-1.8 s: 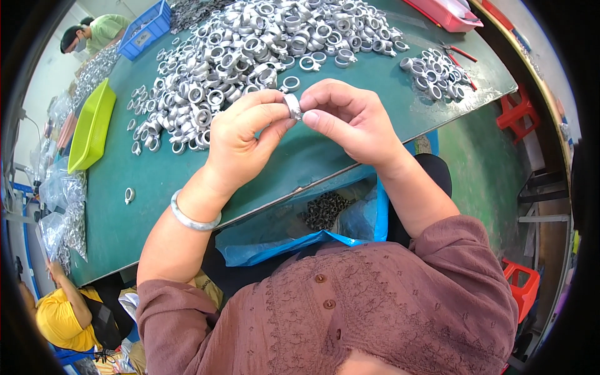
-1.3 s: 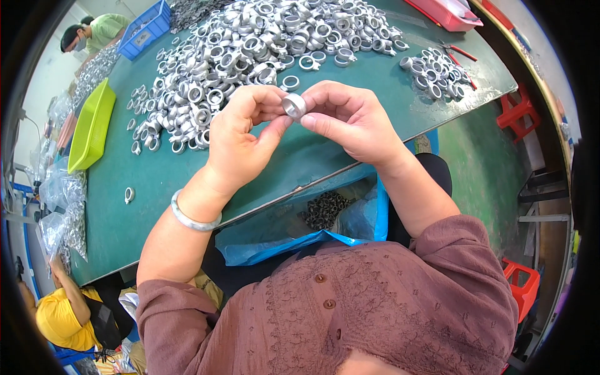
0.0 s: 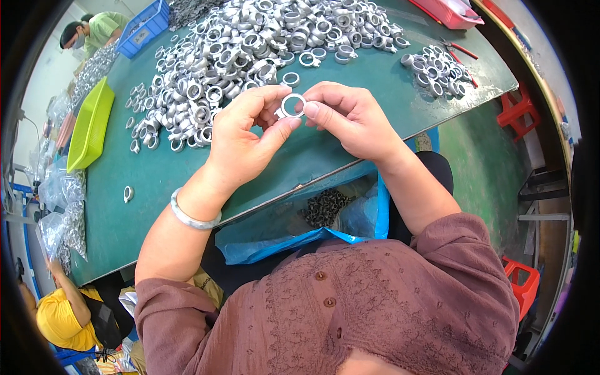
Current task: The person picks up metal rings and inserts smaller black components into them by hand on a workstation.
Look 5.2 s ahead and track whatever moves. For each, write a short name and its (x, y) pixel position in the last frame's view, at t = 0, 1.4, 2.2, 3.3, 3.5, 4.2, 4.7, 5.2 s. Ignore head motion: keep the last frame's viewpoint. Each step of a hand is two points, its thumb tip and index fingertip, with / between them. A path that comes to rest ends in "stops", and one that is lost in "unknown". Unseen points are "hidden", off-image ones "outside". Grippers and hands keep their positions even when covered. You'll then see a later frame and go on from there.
left hand: (294, 121)/(288, 93) (293, 118)/(294, 102) (283, 109)/(288, 94) (285, 114)/(291, 99) (285, 115)/(290, 97) (292, 120)/(292, 93) stops
right hand: (306, 108)/(301, 111) (307, 113)/(296, 107) (308, 115)/(296, 98) (301, 121)/(294, 103) (303, 121)/(296, 101) unknown

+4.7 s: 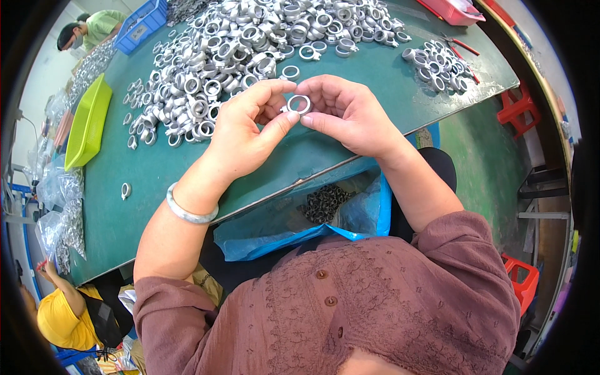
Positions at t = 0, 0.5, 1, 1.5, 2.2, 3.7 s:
silver metal ring: (290, 71) (290, 71) (290, 71) (290, 71) (290, 71) (289, 90)
left hand: (293, 115)/(294, 89) (292, 113)/(293, 91) (295, 116)/(293, 89) (290, 113)/(291, 99) (284, 107)/(289, 103) (290, 103)/(275, 88)

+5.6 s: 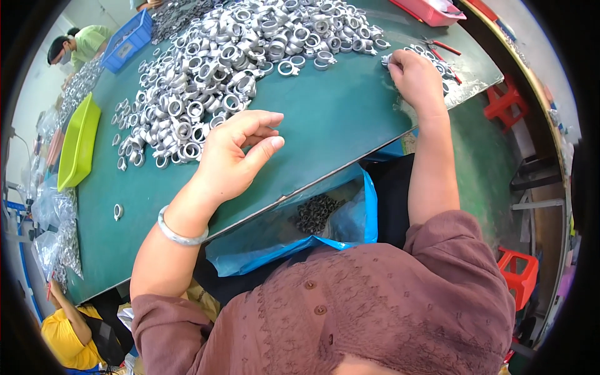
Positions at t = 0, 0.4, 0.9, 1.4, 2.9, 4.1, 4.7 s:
silver metal ring: (325, 57) (325, 57) (326, 57) (264, 122) (273, 121) (270, 133) (278, 125)
left hand: (276, 142)/(279, 120) (276, 145)/(281, 124) (279, 145)/(285, 125) (275, 136)/(273, 101) (280, 141)/(274, 93) (282, 144)/(280, 109) (266, 123)/(270, 107)
right hand: (391, 62)/(392, 61) (412, 61)/(415, 62) (340, 66)/(328, 55) (271, 131)/(272, 128) (288, 137)/(278, 127) (288, 121)/(283, 130) (286, 137)/(280, 120)

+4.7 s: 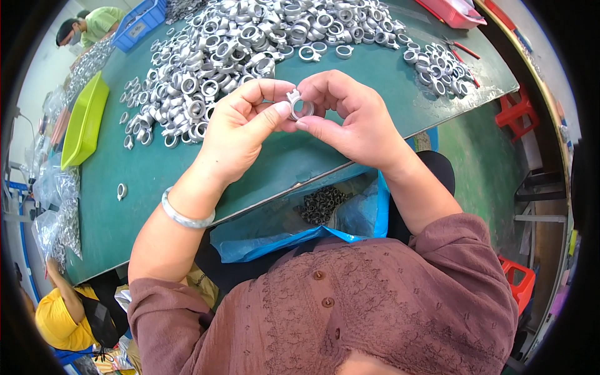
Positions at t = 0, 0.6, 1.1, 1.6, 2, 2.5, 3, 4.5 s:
silver metal ring: (301, 108) (300, 109) (293, 96) (300, 107) (329, 191) hidden hidden hidden
silver metal ring: (265, 66) (265, 66) (265, 66) (265, 66) (264, 65) (272, 72) (299, 103) (303, 111)
left hand: (286, 106)/(291, 90) (283, 104)/(292, 88) (278, 97)/(279, 80) (294, 113)/(291, 97) (254, 85)/(255, 62) (274, 87)/(270, 77) (279, 96)/(300, 95) (284, 98)/(303, 108)
right hand: (306, 122)/(300, 103) (305, 120)/(304, 81) (312, 108)/(303, 89) (312, 105)/(302, 95) (336, 179)/(325, 171) (315, 124)/(300, 101) (305, 112)/(297, 92) (299, 125)/(305, 105)

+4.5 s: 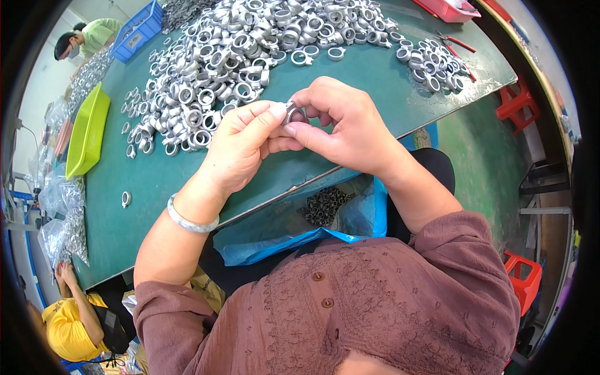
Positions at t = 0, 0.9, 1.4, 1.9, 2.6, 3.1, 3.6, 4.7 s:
left hand: (276, 104)/(296, 113) (267, 101)/(293, 108) (271, 107)/(293, 105) (280, 112)/(292, 103) (281, 106)/(296, 112) (286, 110)/(298, 122) (290, 115)/(280, 89) (294, 128)/(268, 61)
right hand: (292, 129)/(297, 110) (296, 128)/(298, 108) (299, 120)/(297, 104) (299, 124)/(291, 99) (298, 118)/(293, 106) (305, 115)/(290, 113) (302, 124)/(292, 87) (304, 113)/(296, 108)

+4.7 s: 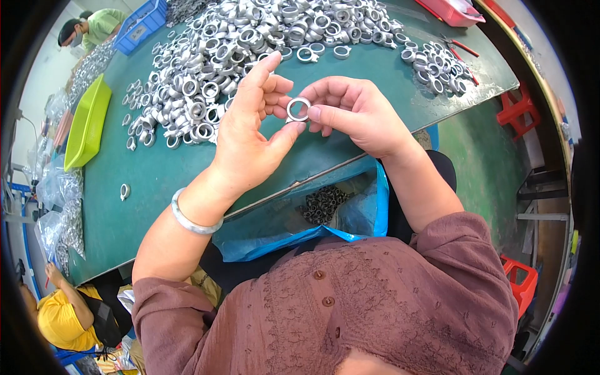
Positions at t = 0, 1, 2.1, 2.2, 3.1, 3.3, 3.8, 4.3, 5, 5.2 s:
silver metal ring: hidden hidden (242, 108) (245, 99) (236, 129) (239, 130) (242, 134) stops
left hand: (298, 124)/(275, 55) (295, 117)/(298, 81) (320, 177)/(316, 168) (314, 163)/(308, 157) (248, 143)/(240, 110) (249, 142)/(239, 111) (247, 144)/(247, 112) (245, 145)/(242, 116) (252, 149)/(232, 98) (254, 149)/(232, 102)
right hand: (310, 109)/(301, 104) (315, 114)/(309, 80) (250, 117)/(246, 105) (254, 112)/(252, 104) (253, 138)/(243, 126) (253, 135)/(246, 125) (259, 139)/(249, 129) (258, 137)/(251, 127) (258, 126)/(252, 126) (257, 125)/(251, 126)

